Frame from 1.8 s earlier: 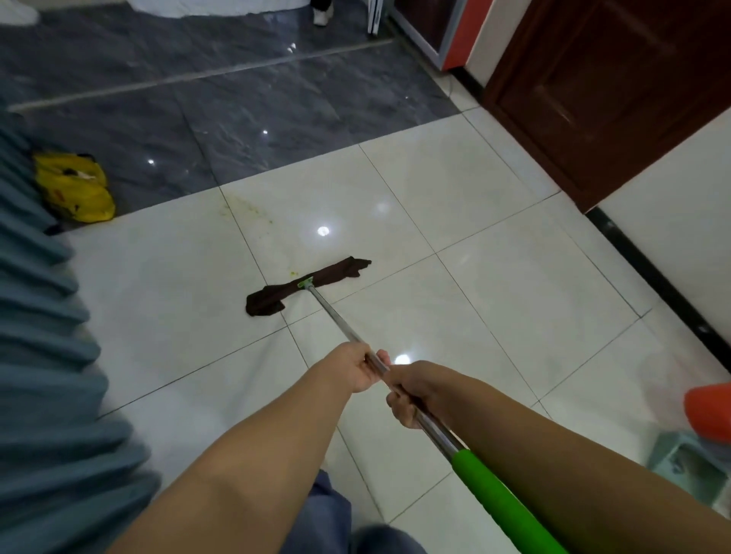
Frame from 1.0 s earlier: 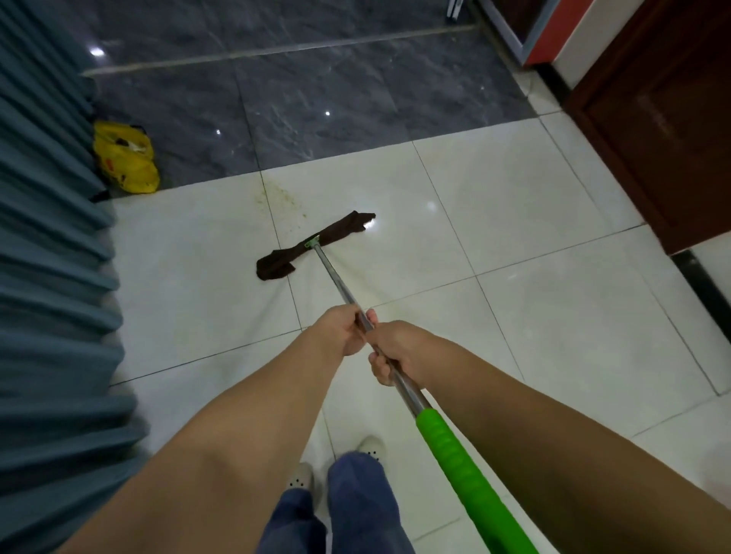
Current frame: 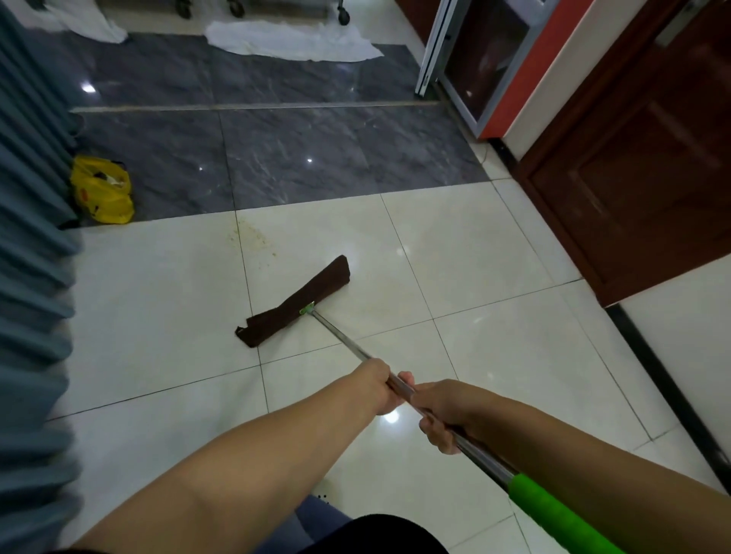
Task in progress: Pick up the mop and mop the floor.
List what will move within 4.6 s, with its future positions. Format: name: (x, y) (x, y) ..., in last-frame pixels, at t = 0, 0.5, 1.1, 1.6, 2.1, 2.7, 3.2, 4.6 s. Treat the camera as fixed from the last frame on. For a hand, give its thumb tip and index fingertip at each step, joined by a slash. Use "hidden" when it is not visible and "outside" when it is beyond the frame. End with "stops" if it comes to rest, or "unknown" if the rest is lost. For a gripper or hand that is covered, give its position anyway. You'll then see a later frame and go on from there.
mop with green grip and brown cloth head: (352, 346) (322, 332) (239, 267) (175, 184) (153, 150) (159, 185) (176, 261) (89, 160)
left hand: (386, 374)/(396, 373) (347, 361)/(358, 357) (272, 290)/(282, 289) (204, 213)/(212, 216) (178, 176)/(183, 177) (181, 215)/(188, 217) (210, 297)/(219, 299) (119, 182)/(136, 195)
right hand: (423, 400)/(408, 410) (371, 384)/(364, 392) (284, 302)/(284, 306) (194, 199)/(189, 209) (171, 167)/(163, 175) (163, 213)/(154, 214) (188, 308)/(173, 313) (74, 170)/(57, 164)

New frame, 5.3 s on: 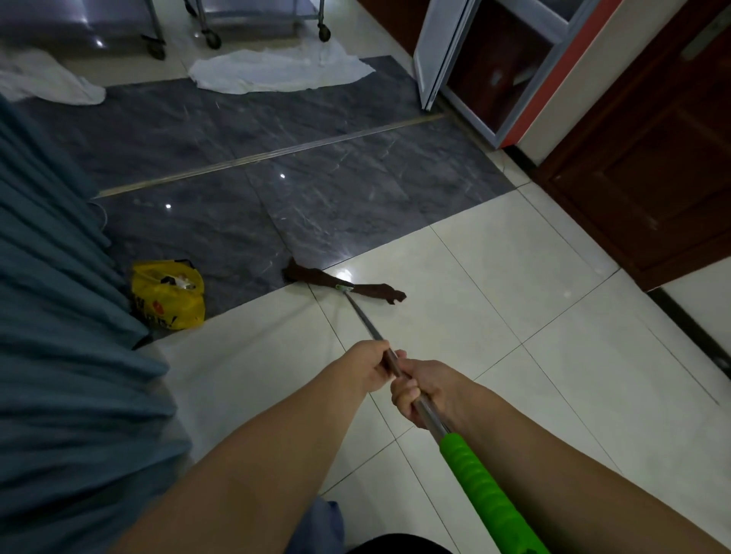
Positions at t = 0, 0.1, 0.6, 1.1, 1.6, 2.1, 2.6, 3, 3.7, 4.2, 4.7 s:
mop with green grip and brown cloth head: (371, 328) (367, 337) (357, 327) (360, 265) (371, 230) (357, 280) (378, 327) (448, 423) outside outside (499, 487)
left hand: (390, 345)/(396, 353) (388, 354)/(395, 359) (376, 346)/(383, 347) (371, 287)/(377, 288) (390, 257)/(397, 256) (363, 307)/(367, 313) (380, 360)/(390, 362) (452, 451)/(451, 449) outside outside (510, 519)/(528, 529)
right hand: (392, 363)/(396, 368) (389, 371)/(394, 373) (375, 356)/(373, 360) (372, 291)/(369, 288) (398, 254)/(400, 255) (364, 311)/(358, 320) (390, 381)/(397, 384) (476, 482)/(484, 490) outside outside outside/(540, 553)

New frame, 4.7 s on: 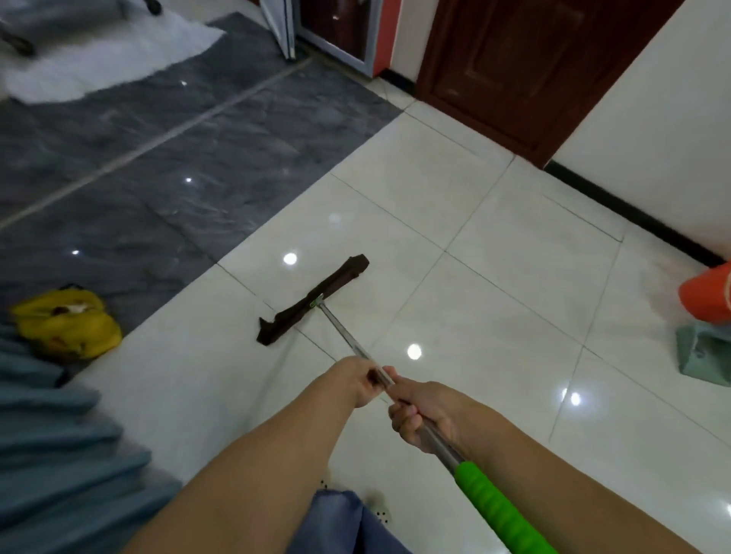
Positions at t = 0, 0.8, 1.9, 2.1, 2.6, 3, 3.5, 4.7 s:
mop with green grip and brown cloth head: (352, 343) (286, 336) outside outside (671, 528) (522, 508) (477, 530) outside
left hand: (378, 367)/(388, 367) (303, 351)/(313, 351) outside outside (684, 548)/outside (543, 521)/(552, 522) (488, 530)/(499, 536) outside
right hand: (390, 395)/(385, 376) (317, 370)/(318, 361) outside outside outside outside/(556, 536) outside outside

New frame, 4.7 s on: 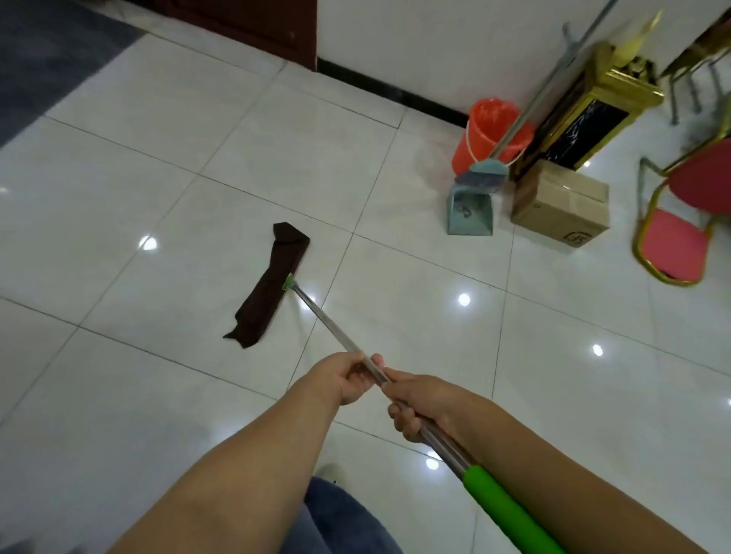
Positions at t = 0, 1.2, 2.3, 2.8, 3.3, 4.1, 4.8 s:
mop with green grip and brown cloth head: (343, 339) (151, 385) (397, 368) (540, 360) (558, 320) (447, 84) outside
left hand: (369, 362)/(374, 360) (207, 391)/(207, 387) (424, 374)/(434, 373) (564, 375)/(577, 377) (536, 309)/(548, 310) (439, 101)/(444, 89) outside
right hand: (387, 386)/(373, 365) (203, 430)/(184, 410) (473, 393)/(443, 373) (614, 402)/(584, 391) (584, 323)/(610, 332) (464, 70)/(468, 63) outside

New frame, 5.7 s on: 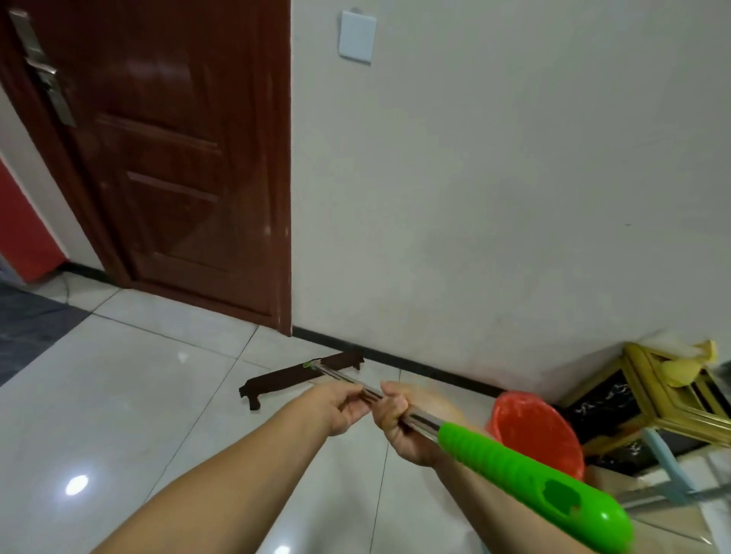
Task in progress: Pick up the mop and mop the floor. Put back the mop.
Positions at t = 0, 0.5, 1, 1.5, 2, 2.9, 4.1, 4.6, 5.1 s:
mop with green grip and brown cloth head: (355, 385) (352, 350) (340, 313) (364, 270) (363, 242) (355, 240) hidden hidden hidden
teal broom and dustpan set: (645, 499) (645, 499) (645, 499) (645, 499) (645, 499) (645, 499) (645, 499) (633, 512) (616, 519)
left hand: (363, 390)/(371, 391) (354, 336)/(357, 339) (337, 293)/(340, 295) (352, 247)/(357, 237) (348, 225)/(344, 222) (343, 209)/(345, 214) (541, 375)/(547, 372) (655, 433)/(667, 419) (633, 435)/(651, 426)
right hand: (372, 391)/(366, 392) (354, 321)/(352, 318) (351, 254)/(358, 244) (362, 212)/(347, 220) (347, 172)/(347, 174) (350, 181)/(358, 176) (605, 424)/(605, 418) outside outside

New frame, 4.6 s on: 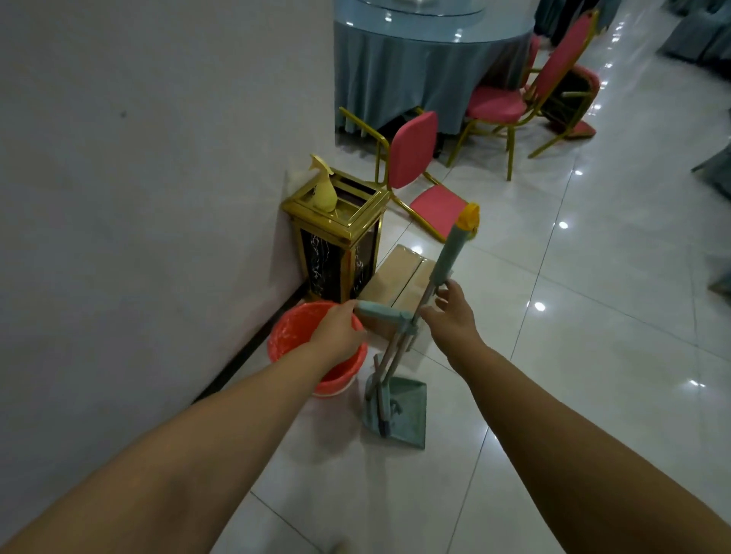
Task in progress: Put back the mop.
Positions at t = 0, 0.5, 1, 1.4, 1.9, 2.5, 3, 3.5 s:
teal broom and dustpan set: (400, 340) (398, 353) (336, 379) (201, 407) (35, 431) outside (17, 445) (43, 459)
left hand: (364, 328)/(357, 297) (356, 340)/(355, 308) (298, 356)/(305, 340) (175, 394)/(184, 384) (29, 434)/(40, 425) (0, 457)/(14, 438) (40, 427)/(44, 413) (80, 450)/(88, 434)
right hand: (421, 307)/(441, 276) (422, 307)/(424, 302) (349, 321)/(355, 309) (214, 340)/(228, 329) (50, 365)/(68, 354) outside/(7, 361) (57, 390)/(68, 358) (138, 412)/(137, 401)

